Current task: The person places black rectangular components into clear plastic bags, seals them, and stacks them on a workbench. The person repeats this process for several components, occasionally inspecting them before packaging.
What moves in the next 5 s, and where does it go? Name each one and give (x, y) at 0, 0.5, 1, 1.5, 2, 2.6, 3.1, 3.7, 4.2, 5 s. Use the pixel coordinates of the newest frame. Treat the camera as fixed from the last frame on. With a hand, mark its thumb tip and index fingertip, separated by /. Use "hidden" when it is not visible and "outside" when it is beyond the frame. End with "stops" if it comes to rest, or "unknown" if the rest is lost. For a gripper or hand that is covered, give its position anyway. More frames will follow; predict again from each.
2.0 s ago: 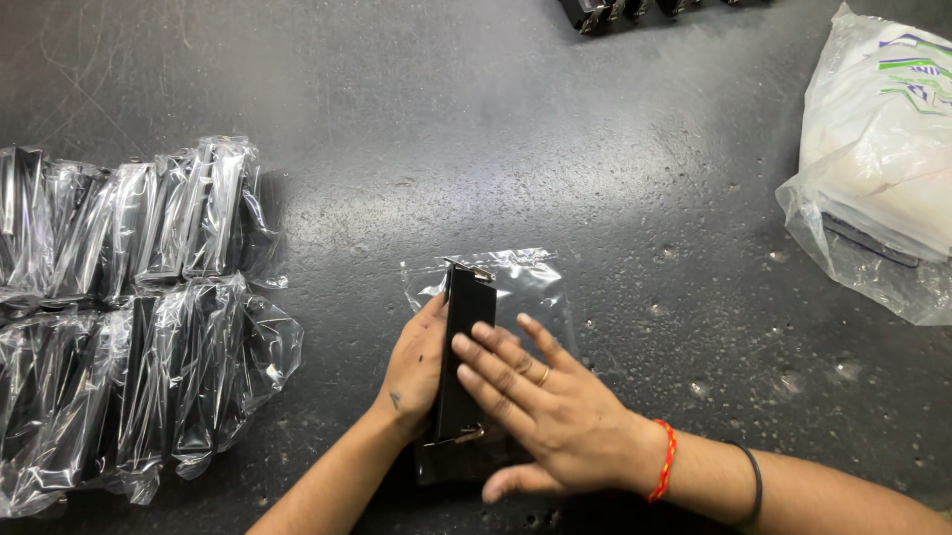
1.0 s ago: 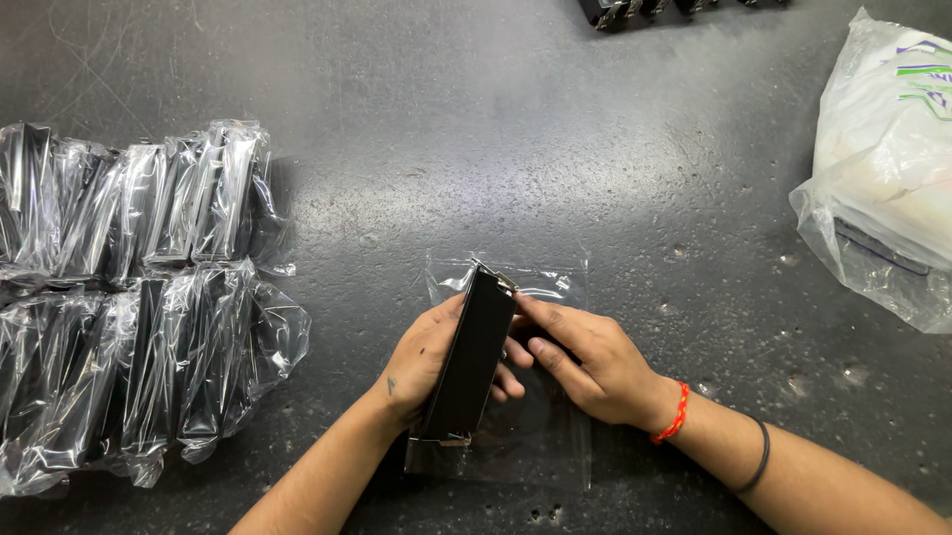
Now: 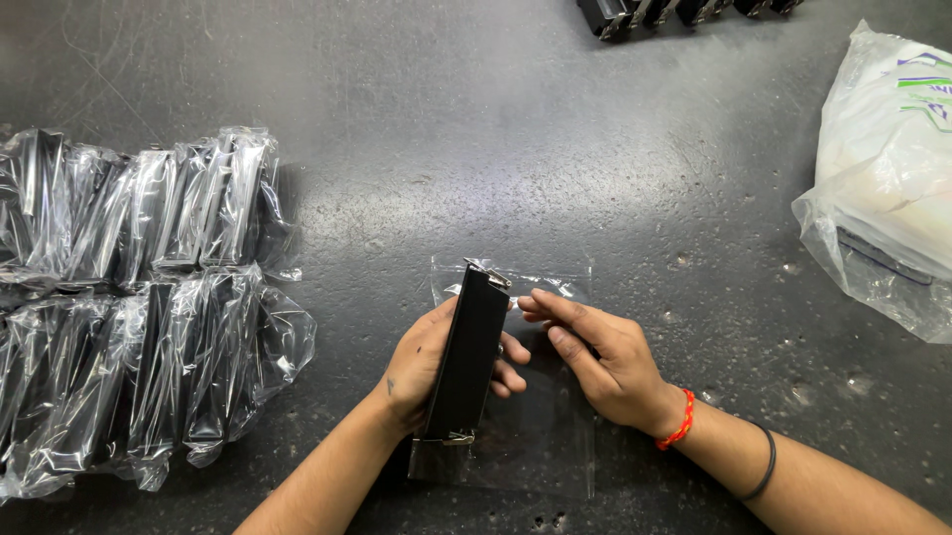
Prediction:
black rectangular plastic component: (469, 354) (467, 349) (471, 333) (474, 331) (490, 304) (506, 301) (509, 290) (508, 304) (512, 300) (517, 303)
left hand: (465, 296)/(506, 305) (465, 294)/(492, 306) (451, 295)/(459, 275) (462, 298)/(454, 267) (504, 338)/(461, 259) (534, 363)/(435, 251) (535, 355)/(438, 251) (519, 353)/(419, 253) (502, 348)/(436, 272) (500, 348)/(438, 281)
right hand: (556, 334)/(535, 291) (555, 332)/(535, 294) (520, 382)/(514, 319) (512, 411)/(497, 323) (533, 382)/(515, 302) (537, 370)/(521, 291) (541, 356)/(532, 292) (542, 354)/(526, 288) (552, 332)/(544, 289) (558, 323)/(550, 285)

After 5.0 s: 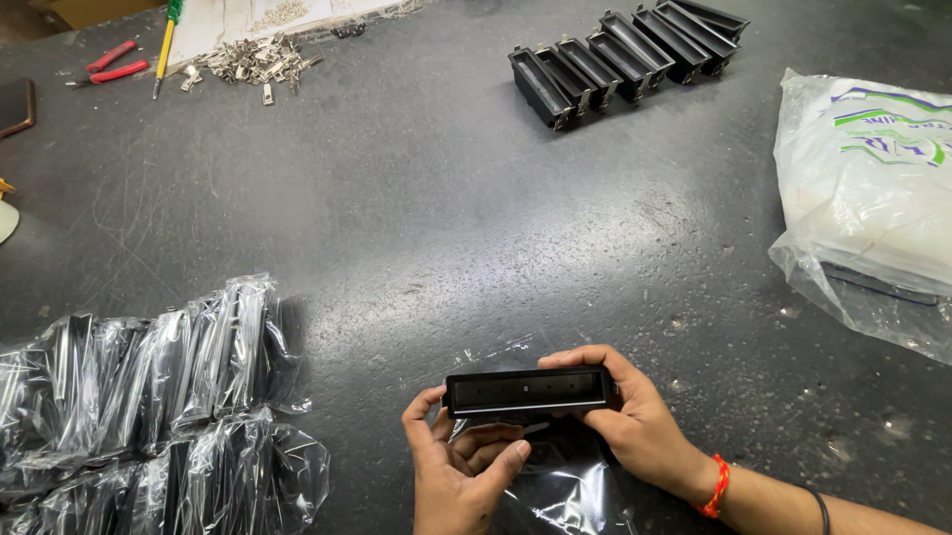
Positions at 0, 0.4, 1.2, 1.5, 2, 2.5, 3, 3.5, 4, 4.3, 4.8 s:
black rectangular plastic component: (528, 392) (531, 393) (536, 398) (534, 400) (536, 399) (538, 396) (537, 397) (534, 398) (531, 377) (529, 377) (545, 334)
clear plastic bag: (547, 452) (547, 452) (547, 452) (547, 452) (547, 452) (547, 452) (547, 452) (547, 452) (547, 452) (547, 452) (466, 432)
left hand: (518, 443)/(447, 382) (519, 437)/(450, 385) (510, 439)/(454, 393) (508, 437)/(454, 395) (507, 439)/(454, 396) (509, 437)/(457, 393) (505, 440)/(454, 394) (503, 441)/(452, 395) (505, 435)/(452, 380) (508, 440)/(448, 378) (574, 518)/(551, 465)
right hand: (573, 406)/(557, 368) (577, 405)/(558, 365) (577, 405)/(566, 371) (572, 403)/(564, 376) (575, 405)/(566, 375) (582, 407)/(568, 372) (577, 405)/(566, 373) (574, 404)/(563, 375) (575, 394)/(564, 356) (581, 369)/(567, 346) (605, 337)/(588, 347)

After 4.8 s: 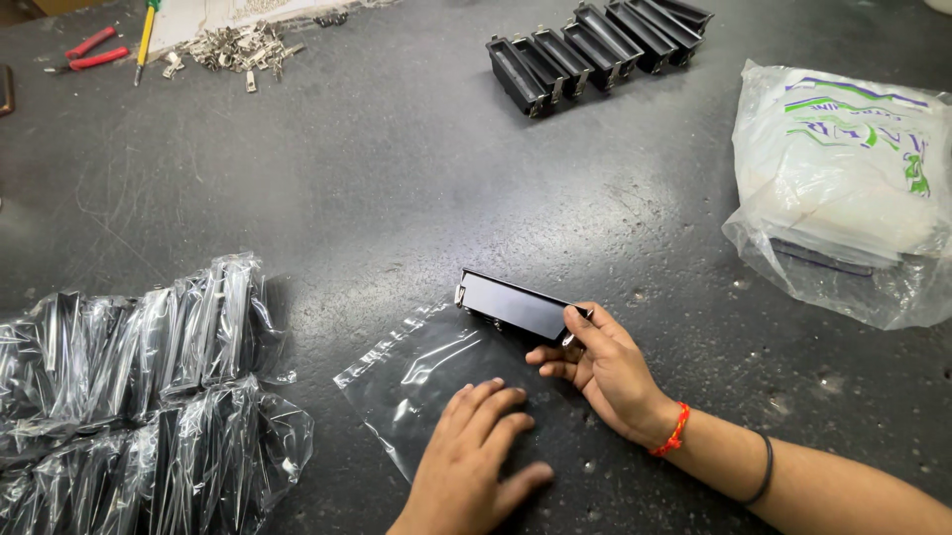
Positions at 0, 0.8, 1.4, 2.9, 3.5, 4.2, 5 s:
black rectangular plastic component: (519, 309) (520, 306) (517, 309) (565, 456) (553, 450) (549, 358) (556, 337)
clear plastic bag: (443, 395) (423, 414) (416, 415) (444, 449) (435, 439) (538, 385) (559, 349)
left hand: (545, 474)/(523, 427) (472, 416)/(476, 406) (450, 412)/(464, 361) (541, 444)/(551, 411) (533, 437)/(546, 405) (611, 519)/(603, 449) (566, 411)/(542, 368)
right hand: (575, 310)/(560, 320) (573, 310)/(562, 319) (570, 316)/(556, 318) (605, 531)/(602, 487) (589, 522)/(585, 489) (570, 476)/(554, 444) (584, 402)/(586, 384)

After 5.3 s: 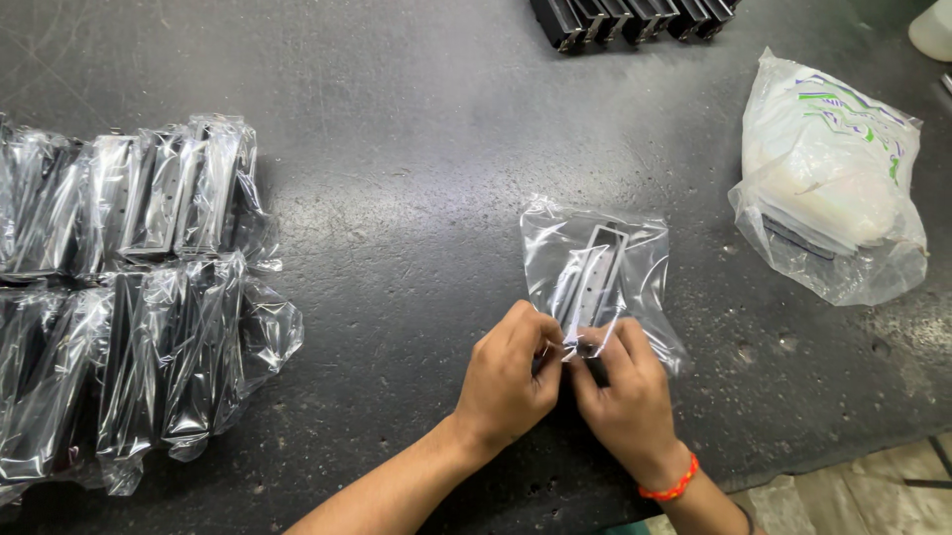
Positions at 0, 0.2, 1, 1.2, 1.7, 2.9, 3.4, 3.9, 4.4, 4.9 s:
black rectangular plastic component: (592, 285) (601, 272) (591, 284) (591, 290) (586, 292) (563, 396) (560, 444) (558, 495) outside outside
clear plastic bag: (598, 285) (591, 283) (590, 310) (588, 312) (582, 295) (569, 399) outside outside outside outside
left hand: (555, 350)/(552, 336) (564, 372)/(564, 363) (533, 358)/(533, 353) (533, 351)/(528, 337) (513, 332)/(525, 329) (575, 384)/(575, 330) outside/(564, 534) outside (558, 524)/(536, 496) (567, 533)/(558, 468)
right hand: (574, 352)/(580, 332) (566, 325)/(587, 312) (612, 441)/(618, 401) (690, 405)/(702, 374) (607, 342)/(604, 332) (594, 392)/(601, 397) outside outside outside outside/(579, 529)

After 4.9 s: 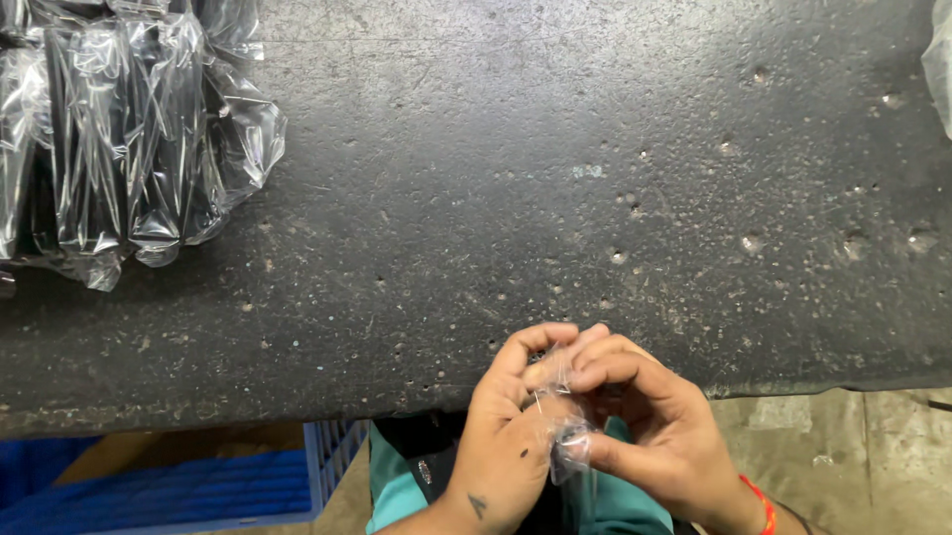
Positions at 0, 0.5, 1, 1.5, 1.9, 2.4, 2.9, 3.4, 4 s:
black rectangular plastic component: (553, 453) (568, 491) (582, 523) (565, 503) (560, 501) (553, 518) (555, 514) hidden hidden
clear plastic bag: (565, 438) (578, 466) (600, 509) (585, 485) (582, 491) (572, 501) (564, 492) (544, 478) (557, 406)
left hand: (567, 399)/(571, 337) (559, 449)/(608, 364) (605, 514)/(610, 389) (588, 484)/(593, 381) (591, 504)/(587, 463) (559, 480)/(534, 433) (552, 475)/(530, 450) (537, 474)/(533, 463) (552, 464)/(558, 387)
right hand: (581, 452)/(580, 397) (577, 454)/(575, 400) (604, 475)/(608, 417) (587, 470)/(607, 430) (593, 475)/(598, 441) (618, 502)/(595, 435) (578, 499)/(587, 480) (543, 500)/(568, 470) (618, 409)/(601, 388)

